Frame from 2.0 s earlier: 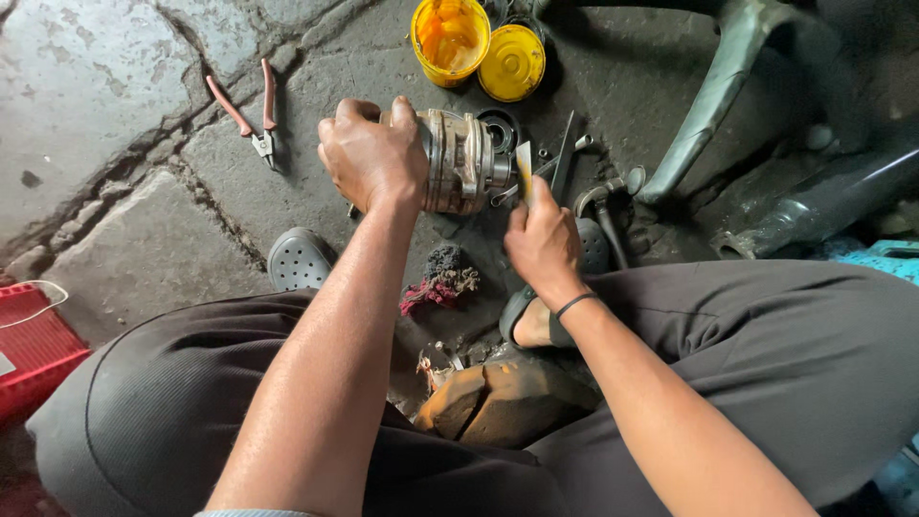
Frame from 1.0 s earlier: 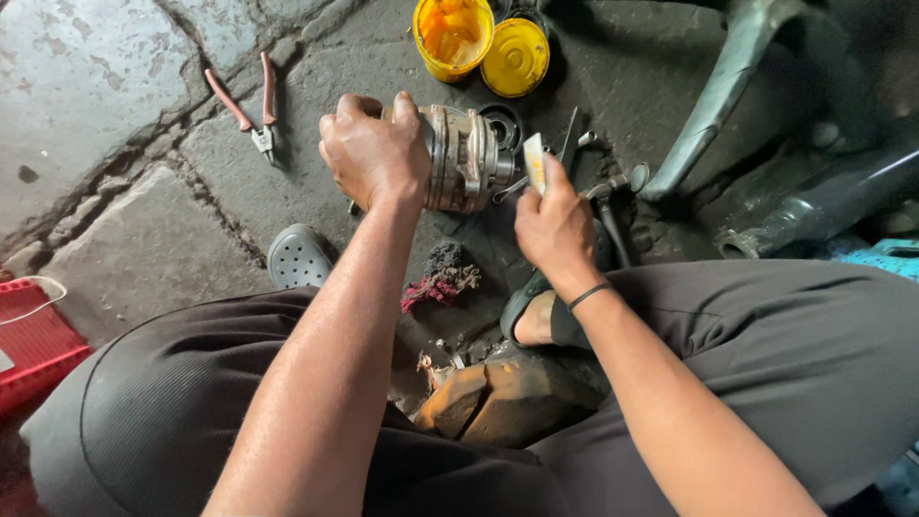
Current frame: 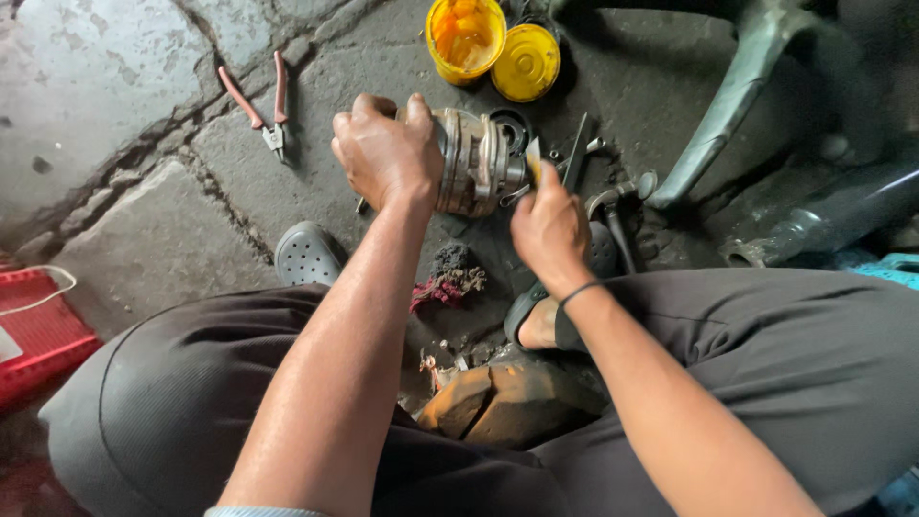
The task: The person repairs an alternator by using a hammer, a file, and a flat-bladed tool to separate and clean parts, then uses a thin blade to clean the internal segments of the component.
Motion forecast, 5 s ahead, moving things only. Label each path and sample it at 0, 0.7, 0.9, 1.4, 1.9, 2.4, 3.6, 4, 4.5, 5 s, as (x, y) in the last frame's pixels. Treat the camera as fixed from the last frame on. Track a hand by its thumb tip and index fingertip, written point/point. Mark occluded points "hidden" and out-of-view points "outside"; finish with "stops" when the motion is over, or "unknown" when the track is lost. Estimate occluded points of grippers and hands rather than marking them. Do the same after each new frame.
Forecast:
thin flat steel blade with yellow paint: (536, 164) (533, 154) (530, 155) (540, 182) (531, 173) (533, 168) (538, 138) (539, 139) (541, 168) (534, 150)
left hand: (418, 96)/(389, 108) (412, 94)/(384, 104) (410, 90)/(383, 100) (408, 104)/(382, 115) (412, 105)/(385, 116) (411, 98)/(385, 112) (404, 86)/(380, 102) stops
right hand: (530, 191)/(539, 156) (528, 184)/(533, 150) (526, 197)/(535, 157) (529, 206)/(542, 179) (525, 200)/(529, 171) (516, 206)/(533, 181) (515, 172)/(528, 163) (514, 182)/(534, 158) (508, 222)/(524, 199) (526, 181)/(530, 163)

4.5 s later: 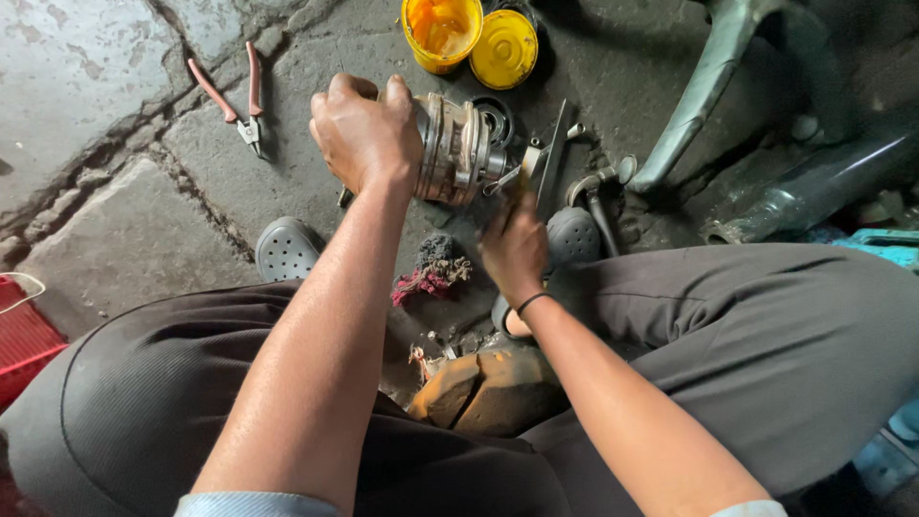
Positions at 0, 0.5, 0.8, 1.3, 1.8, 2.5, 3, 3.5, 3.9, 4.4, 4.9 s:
silver metal alternator housing: (431, 148) (432, 149) (433, 146) (441, 145) (443, 139) (437, 156) (427, 153) (425, 149) (407, 154) stops
thin flat steel blade with yellow paint: (527, 174) (521, 156) (523, 152) (524, 154) (533, 125) (524, 117) (513, 121) (510, 111) (524, 139) (513, 149) (508, 147)
left hand: (397, 84)/(369, 98) (398, 84)/(369, 96) (400, 80)/(372, 93) (404, 81)/(377, 94) (412, 66)/(407, 108) (385, 102)/(406, 127) (403, 96)/(380, 99) (401, 110)/(368, 94) (370, 98)/(345, 107) stops
right hand: (494, 225)/(510, 203) (512, 186)/(516, 169) (515, 178)/(522, 166) (516, 181)/(526, 168) (524, 142)/(512, 161) (531, 138)/(528, 153) (518, 153)/(515, 146) (509, 142)/(508, 140) (524, 156)/(515, 162) (506, 178)/(518, 165) (503, 175)/(510, 172)

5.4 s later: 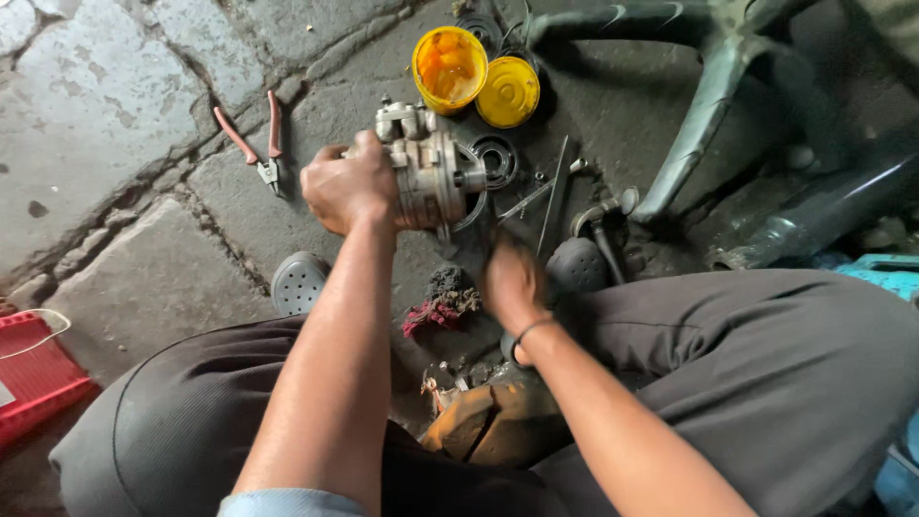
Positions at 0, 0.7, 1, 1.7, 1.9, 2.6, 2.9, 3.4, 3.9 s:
thin flat steel blade with yellow paint: (490, 230) (502, 168) (497, 161) (521, 189) (510, 186) (511, 182) (508, 191) (514, 183) (510, 172)
right hand: (495, 255)/(500, 231) (501, 194)/(507, 166) (497, 191)/(505, 166) (510, 216)/(522, 184) (503, 215)/(523, 167) (507, 208)/(519, 165) (510, 217)/(515, 179) (511, 209)/(523, 167) (510, 195)/(521, 155)

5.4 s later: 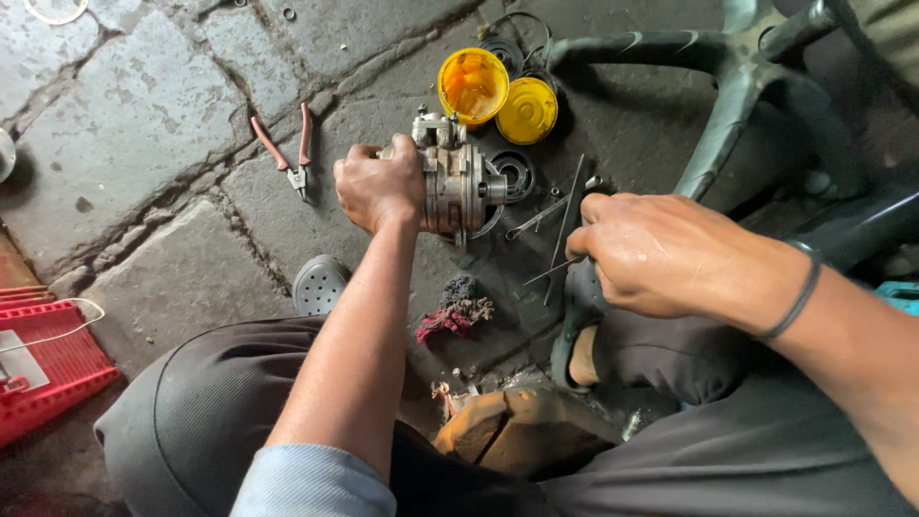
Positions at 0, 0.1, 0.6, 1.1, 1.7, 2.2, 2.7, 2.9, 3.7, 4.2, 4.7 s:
thin flat steel blade with yellow paint: (551, 270) (540, 260) (550, 186) (559, 179) (549, 211) (532, 212) (552, 206) (561, 174) (518, 158) (526, 171) (502, 189)
left hand: (397, 139)/(379, 155) (397, 142)/(378, 157) (399, 143)/(379, 156) (400, 139)/(378, 150) (415, 120)/(394, 128) (416, 112)/(398, 122) (415, 107)/(396, 115) (412, 109)/(393, 118) (422, 165)/(378, 160) (383, 143)/(363, 148) (417, 123)/(386, 136)
right hand: (610, 263)/(573, 250) (600, 256)/(564, 243) (572, 211)/(580, 191) (570, 196)/(587, 196) (577, 211)/(583, 196) (557, 204)/(546, 194) (572, 194)/(561, 186) (568, 190)/(571, 179) (523, 185)/(521, 174) (532, 188)/(534, 171) (515, 209)/(505, 169)

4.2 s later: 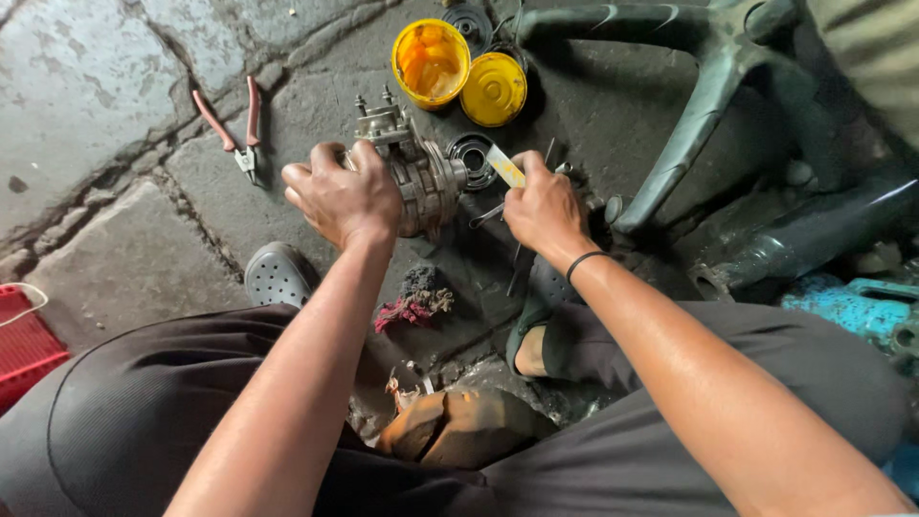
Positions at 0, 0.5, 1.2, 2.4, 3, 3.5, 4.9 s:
silver metal alternator housing: (399, 184) (403, 179) (407, 183) (406, 182) (404, 167) stops
thin flat steel blade with yellow paint: (507, 168) (482, 188) (484, 186) (471, 237) (485, 179) (480, 175) (483, 182)
left hand: (355, 146)/(337, 153) (386, 123)/(357, 139) (419, 131)/(362, 132) (416, 122)/(360, 125) (415, 112)/(358, 117) stops
right hand: (513, 185)/(514, 168) (496, 208)/(483, 167) (492, 204)/(489, 163) (482, 254)/(488, 245) (490, 201)/(489, 158) (486, 197)/(485, 155) (490, 217)/(498, 171)

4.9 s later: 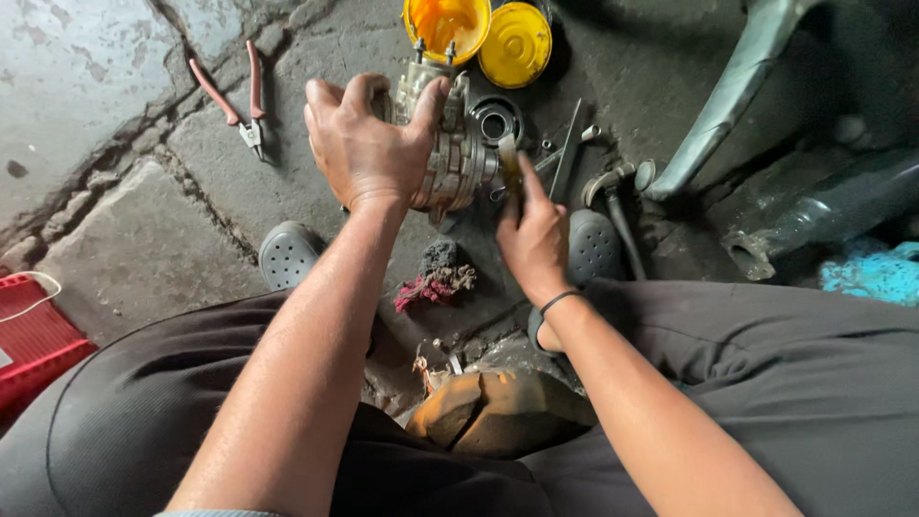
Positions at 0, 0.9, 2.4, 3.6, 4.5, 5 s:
thin flat steel blade with yellow paint: (510, 164) (513, 165) (509, 161) (497, 148) (505, 157) (507, 153)
right hand: (515, 200)/(525, 152) (515, 195)/(523, 150) (515, 183)/(516, 148) (509, 180)/(507, 146) (511, 173)/(512, 144) (511, 174)/(516, 139)

